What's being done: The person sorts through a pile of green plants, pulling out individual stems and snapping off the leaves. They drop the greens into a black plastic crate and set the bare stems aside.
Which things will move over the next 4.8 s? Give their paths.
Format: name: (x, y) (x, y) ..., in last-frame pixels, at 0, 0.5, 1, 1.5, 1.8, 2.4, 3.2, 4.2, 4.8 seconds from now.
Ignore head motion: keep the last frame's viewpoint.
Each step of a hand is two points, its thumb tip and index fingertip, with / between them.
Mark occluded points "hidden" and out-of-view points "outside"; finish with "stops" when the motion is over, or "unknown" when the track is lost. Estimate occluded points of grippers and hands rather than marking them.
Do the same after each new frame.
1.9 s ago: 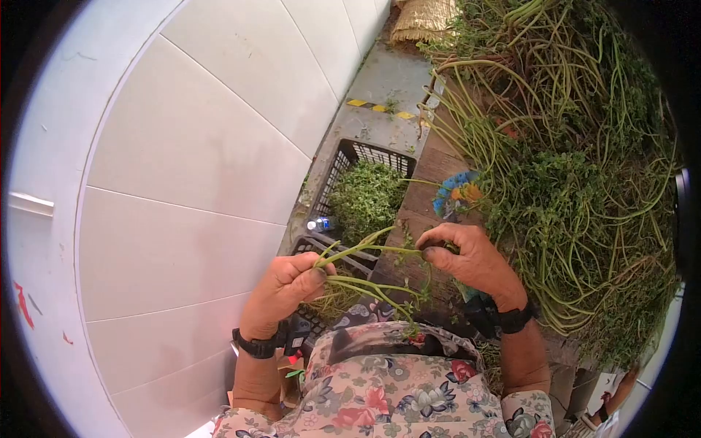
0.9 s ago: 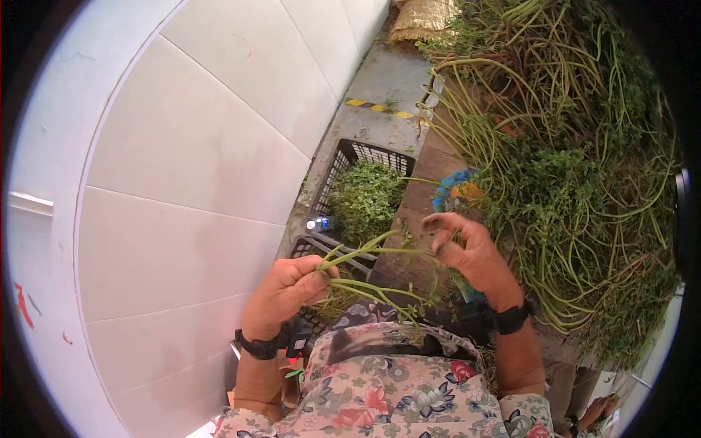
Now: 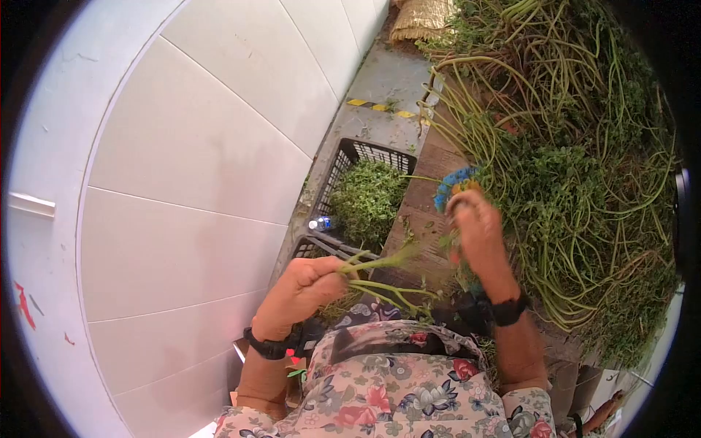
branched green stems, mostly bare: (359, 274) (344, 249) (347, 251) (364, 252) (349, 245) (354, 247) (282, 222) hidden hidden
handful of plucked green leaves: (452, 235) (461, 271) (464, 267) (468, 263) (469, 261) (425, 273) (476, 251) (430, 248) hidden
left hand: (344, 275)/(353, 280) (322, 257)/(333, 265) (329, 252)/(339, 264) (349, 263)/(356, 267) (336, 253)/(343, 260) (342, 253)/(351, 258) (265, 218)/(287, 224) (290, 295)/(290, 289) (299, 284)/(302, 276)
right hand: (456, 211)/(449, 206) (446, 236)/(431, 235) (418, 274)/(406, 270) (426, 246)/(418, 241) (460, 229)/(454, 226) (416, 275)/(411, 265) (483, 218)/(478, 218) (430, 213)/(421, 213) (398, 176)/(390, 166)

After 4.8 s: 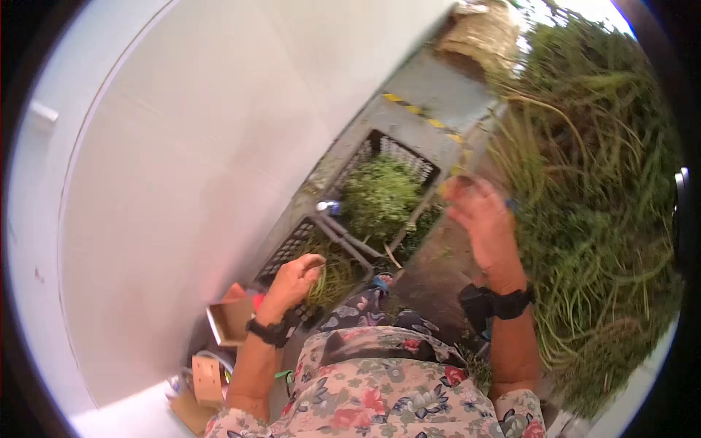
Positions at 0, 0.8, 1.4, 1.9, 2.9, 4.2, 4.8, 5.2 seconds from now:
plant with a thick tan root: hidden (622, 333) (622, 333) (642, 333) (639, 339) (624, 287) (616, 370) (634, 331)
left hand: (316, 271)/(319, 262) (494, 330)/(509, 320) (506, 343)/(517, 335) (541, 365)/(548, 357) (582, 335)/(574, 334) (552, 344)/(555, 338) (590, 308)/(579, 317) (605, 285)/(597, 288)
right hand: (469, 193)/(458, 180) (544, 347)/(541, 338) (591, 354)/(589, 344) (602, 351)/(601, 342) (605, 339)/(602, 328) (593, 327)/(583, 320) (602, 339)/(600, 332) (598, 338)/(591, 332)

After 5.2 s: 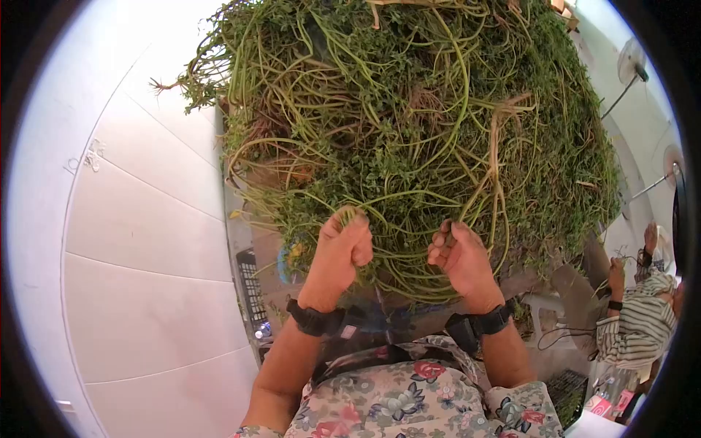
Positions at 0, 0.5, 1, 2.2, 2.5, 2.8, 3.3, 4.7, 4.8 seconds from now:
plant with a thick tan root: (495, 159) (465, 180) (464, 183) (519, 190) (506, 184) stops
bunch of long leafy green stems: (353, 219) (394, 231) (413, 250) (358, 223) (259, 263) (247, 320) (299, 247) (296, 271) (298, 277)
left hand: (358, 214)/(361, 223) (416, 233)/(419, 224) (428, 260)/(424, 254) (355, 226)/(361, 228) (108, 283)/(136, 280) (146, 339)/(182, 338) (232, 353)/(252, 342) (314, 327)/(317, 310) (316, 330)/(319, 309)
right hand: (459, 222)/(445, 229) (436, 282)/(428, 288) (453, 250)/(443, 250) (516, 208)/(498, 208) (465, 254)/(440, 263) (312, 362)/(281, 330) (317, 222)/(294, 233) (423, 265)/(419, 247) (441, 247)/(441, 232)

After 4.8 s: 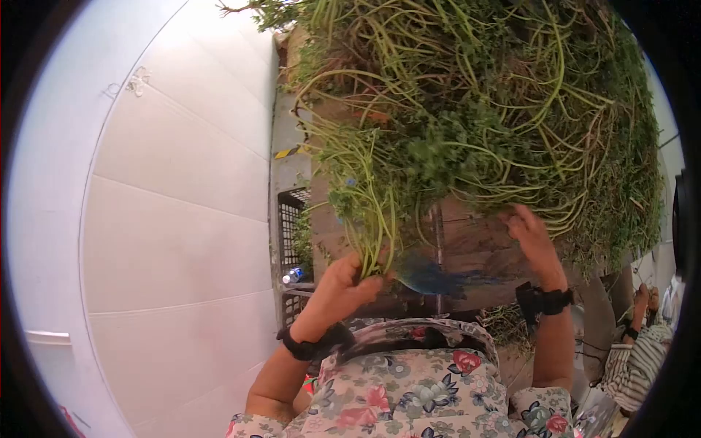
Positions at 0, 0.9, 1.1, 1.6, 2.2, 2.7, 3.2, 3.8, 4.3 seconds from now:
bunch of long leafy green stems: (369, 217) (344, 232) (339, 238) (286, 264) (241, 292) (242, 291) (311, 256) (367, 252) (370, 251)
left hand: (379, 281)/(385, 258) (368, 276)/(366, 276) (365, 275)/(362, 276) (325, 305)/(325, 303) (277, 328)/(275, 322) (270, 320)/(273, 312) (330, 306)/(331, 292) (371, 298)/(379, 287) (374, 301)/(377, 292)
right hand: (512, 220)/(512, 205) (464, 269)/(460, 259) (461, 274)/(458, 260) (391, 294)/(392, 252) (300, 246)/(287, 221) (326, 241)/(326, 230) (330, 287)/(330, 280) (479, 238)/(478, 229) (380, 283)/(389, 266)

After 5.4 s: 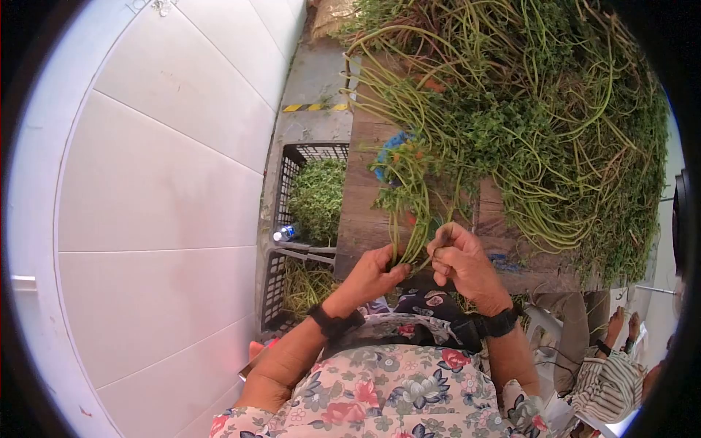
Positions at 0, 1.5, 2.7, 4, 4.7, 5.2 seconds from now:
left hand: (407, 267)/(410, 254) (406, 264)/(411, 252) (410, 271)/(410, 257) (408, 273)/(408, 260) (401, 277)/(404, 262) (391, 281)/(388, 270)
right hand: (439, 249)/(432, 240) (422, 271)/(423, 262) (430, 253)/(431, 241) (516, 227)/(512, 222) (484, 229)/(479, 229) (487, 264)/(483, 256)

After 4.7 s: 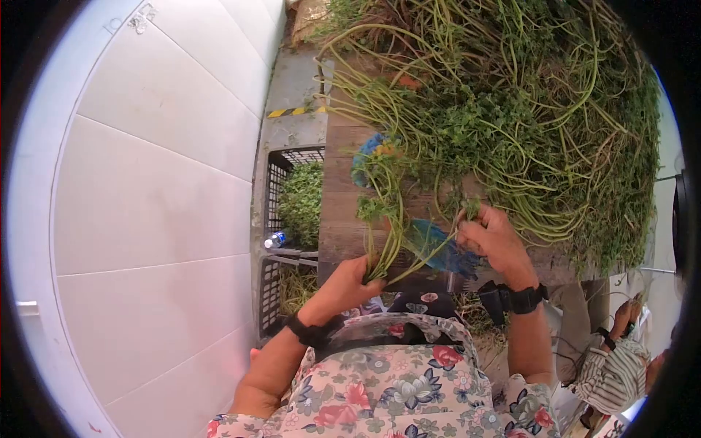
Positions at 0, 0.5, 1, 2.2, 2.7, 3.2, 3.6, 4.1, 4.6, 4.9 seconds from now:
left hand: (382, 282)/(385, 266) (372, 287)/(369, 275) (373, 286)/(371, 272) (373, 288)/(374, 272) (372, 288)/(370, 274) (372, 287)/(368, 275) (373, 286)/(369, 273) (375, 290)/(381, 271) (373, 289)/(378, 270) (373, 284)/(379, 247)
right hand: (465, 229)/(460, 228) (472, 264)/(468, 255) (493, 238)/(492, 227) (482, 267)/(479, 258) (469, 269)/(464, 258) (484, 274)/(480, 270) (480, 259)/(479, 255) (435, 269)/(425, 265) (381, 266)/(380, 249) (419, 253)/(412, 250)

